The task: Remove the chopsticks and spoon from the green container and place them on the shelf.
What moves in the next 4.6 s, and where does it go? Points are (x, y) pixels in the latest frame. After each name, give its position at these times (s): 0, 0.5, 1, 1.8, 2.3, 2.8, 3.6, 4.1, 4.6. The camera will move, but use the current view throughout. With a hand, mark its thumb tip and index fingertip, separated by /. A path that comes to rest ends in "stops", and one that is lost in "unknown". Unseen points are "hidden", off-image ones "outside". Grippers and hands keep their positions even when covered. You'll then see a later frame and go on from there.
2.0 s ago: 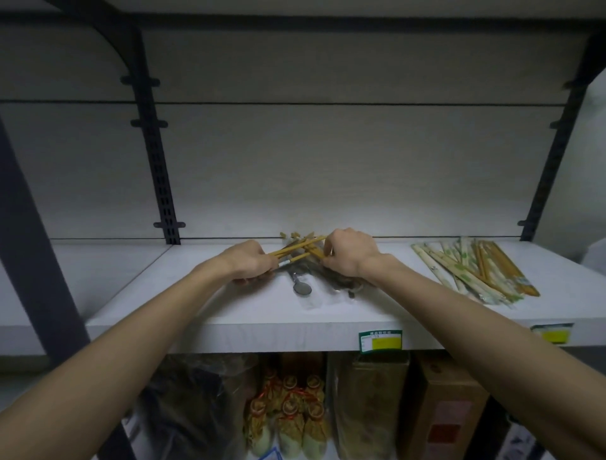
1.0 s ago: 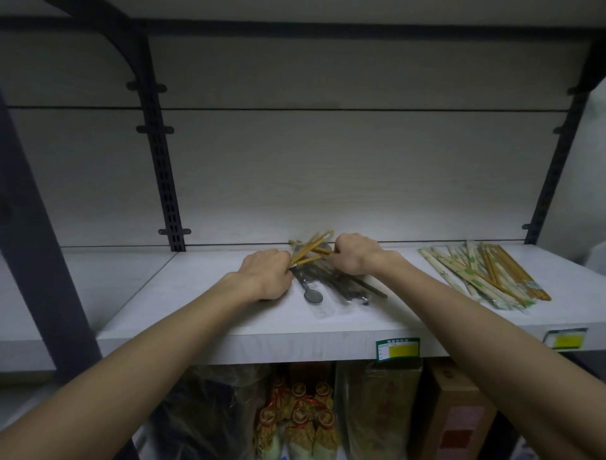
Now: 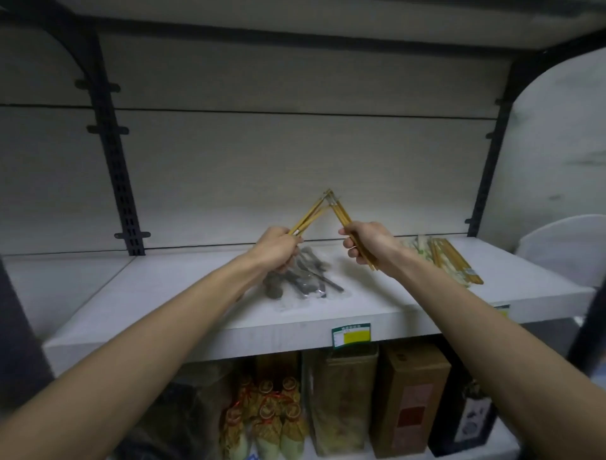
bunch of wooden chopsticks: (304, 222) (390, 277) (400, 285) hidden hidden hidden hidden hidden hidden
bunch of wooden chopsticks: (350, 229) (397, 268) (388, 267) hidden hidden hidden hidden hidden hidden
left hand: (297, 240)/(300, 245) (398, 272)/(386, 274) (379, 264)/(368, 257) outside outside outside outside outside outside
right hand: (350, 231)/(342, 235) (399, 259)/(408, 269) (402, 247)/(393, 241) outside outside outside outside outside outside

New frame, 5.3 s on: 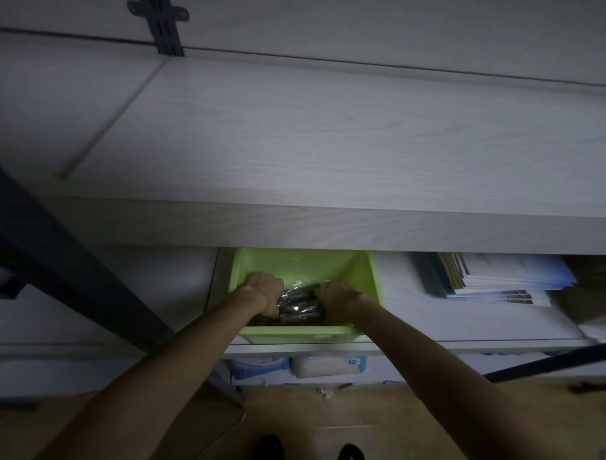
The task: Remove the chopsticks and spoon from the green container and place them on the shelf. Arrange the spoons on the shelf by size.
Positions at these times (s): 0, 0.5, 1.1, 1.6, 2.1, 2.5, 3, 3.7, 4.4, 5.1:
bundle of wrapped spoons with chopsticks: (292, 295) (295, 270) (286, 250) (268, 244) (264, 241) (271, 249) (349, 319) outside outside outside
bundle of wrapped spoons and chopsticks: (307, 311) (303, 297) (301, 286) (309, 268) (337, 265) (351, 268) (486, 328) outside outside outside
left hand: (276, 310)/(268, 299) (277, 283)/(272, 275) (275, 262)/(272, 247) (265, 250)/(256, 248) (257, 255)/(250, 253) (267, 269)/(255, 270) (355, 356)/(351, 370) outside outside outside
right hand: (311, 312)/(323, 300) (324, 296)/(328, 287) (322, 298)/(327, 290) (329, 282)/(337, 279) (357, 279)/(366, 282) (367, 287)/(379, 297) (490, 357)/(511, 384) outside outside outside

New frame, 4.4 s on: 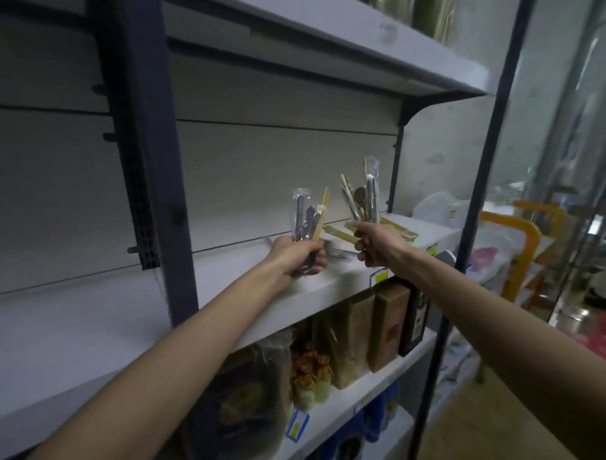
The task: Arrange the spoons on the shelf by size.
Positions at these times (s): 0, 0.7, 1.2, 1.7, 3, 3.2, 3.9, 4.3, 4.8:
bundle of wrapped spoons with chopsticks: (306, 226) (348, 215) (359, 213) (354, 217) (296, 224) (296, 222) (339, 212) (352, 218) (344, 223)
bundle of wrapped spoons and chopsticks: (364, 206) (375, 206) (379, 215) (376, 217) (330, 226) (333, 224) (380, 213) (383, 212) (367, 216)
left hand: (322, 247)/(321, 249) (359, 227)/(358, 231) (368, 223)/(361, 224) (362, 228)/(358, 232) (310, 237)/(303, 240) (308, 235)/(302, 239) (350, 223)/(347, 226) (364, 230)/(358, 232) (356, 232)/(350, 234)
right hand: (355, 223)/(355, 237) (375, 216)/(379, 221) (383, 219)/(383, 227) (379, 220)/(383, 225) (326, 227)/(326, 240) (331, 227)/(332, 236) (376, 211)/(379, 221) (381, 214)/(382, 220) (364, 223)/(369, 222)

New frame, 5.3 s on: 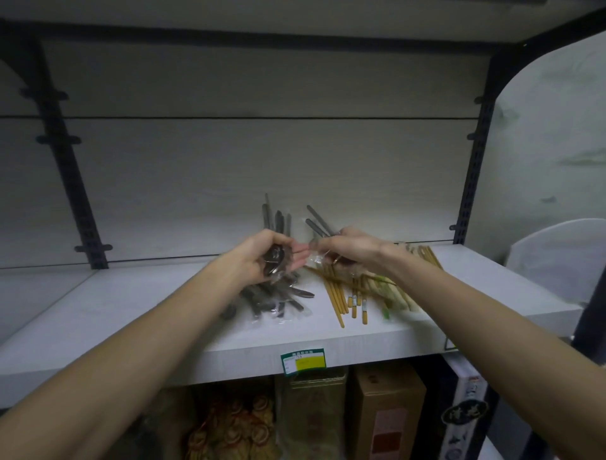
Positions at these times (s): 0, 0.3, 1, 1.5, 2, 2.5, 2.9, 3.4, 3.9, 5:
bundle of wrapped spoons with chopsticks: (276, 242) (226, 252) (225, 264) (203, 278) (198, 283) hidden hidden hidden hidden hidden
bundle of wrapped spoons and chopsticks: (325, 237) (283, 264) (261, 286) (238, 283) (234, 283) hidden hidden hidden hidden hidden
pair of large metal spoons: hidden hidden hidden hidden hidden (155, 308) (155, 310) (150, 311) (161, 291) (297, 301)
left hand: (292, 245)/(305, 249) (242, 255)/(253, 263) (236, 262)/(223, 258) (212, 274)/(201, 282) (205, 271)/(198, 273) (121, 275)/(134, 268) (131, 279)/(126, 280) (120, 270)/(114, 270) (119, 274)/(120, 272) (224, 281)/(221, 279)
right hand: (312, 246)/(320, 253) (275, 274)/(284, 284) (252, 264)/(257, 268) (207, 297)/(218, 279) (220, 285)/(242, 283) (163, 260)/(181, 257) (133, 295)/(156, 296) (115, 291)/(141, 296) (155, 260)/(154, 276) (271, 277)/(288, 278)

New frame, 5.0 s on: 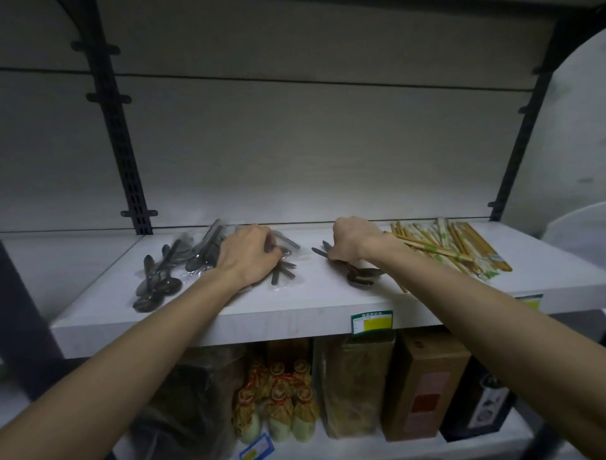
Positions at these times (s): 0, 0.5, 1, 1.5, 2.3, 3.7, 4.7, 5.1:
pair of large metal spoons: (348, 269) (337, 272) (334, 274) (350, 261) (347, 272) (356, 281) (349, 283) (349, 283)
metal spoon: hidden hidden hidden hidden (330, 277) (336, 288) (318, 277) (318, 277)
large metal spoon: hidden hidden hidden hidden hidden hidden (271, 260) (268, 224)
left hand: (278, 248)/(273, 246) (264, 248)/(265, 251) (263, 248)/(265, 252) (264, 248)/(265, 253) (281, 239)/(280, 238) (330, 279)/(316, 279) (242, 257)/(234, 254) (235, 244)/(229, 234)
right hand: (325, 245)/(344, 246) (329, 250)/(339, 257) (326, 240)/(326, 251) (334, 226)/(341, 241) (331, 266)/(356, 270) (353, 273)/(361, 274) (263, 268)/(275, 265) (294, 199)/(295, 205)

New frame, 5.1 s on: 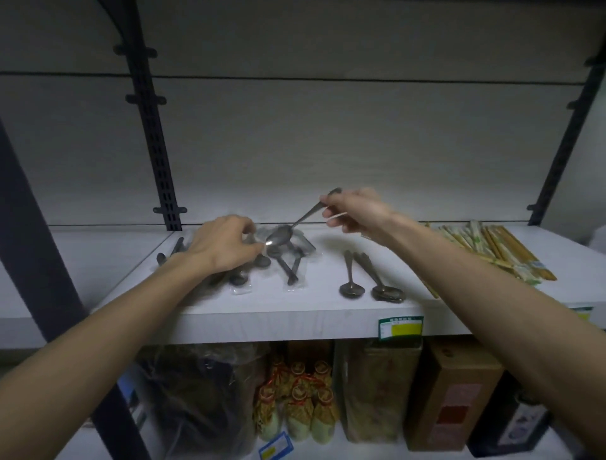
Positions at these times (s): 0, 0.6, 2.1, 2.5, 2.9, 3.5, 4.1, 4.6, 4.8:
large metal spoon: (294, 224) (353, 262) (358, 283) stops
large metal spoon: (174, 289) (174, 289) (174, 289) (174, 289) (174, 289) (174, 289) (160, 291) (150, 276) (196, 244)
metal spoon: (188, 274) (188, 274) (188, 274) (188, 274) (188, 274) (188, 274) (200, 270) (215, 236) (250, 210)
left hand: (262, 242)/(255, 232) (315, 248)/(327, 251) (232, 244)/(223, 241) (186, 236)/(186, 230) (187, 252)/(183, 246) (144, 249)/(142, 232) (176, 258)/(165, 259) (174, 225)/(173, 233) (204, 198)/(203, 204)
right hand: (321, 199)/(321, 205) (340, 225)/(346, 238) (276, 242)/(279, 247) (215, 235)/(228, 242) (206, 241)/(222, 245) (203, 247)/(201, 251) (192, 268)/(202, 267) (199, 229)/(207, 235) (238, 207)/(246, 214)

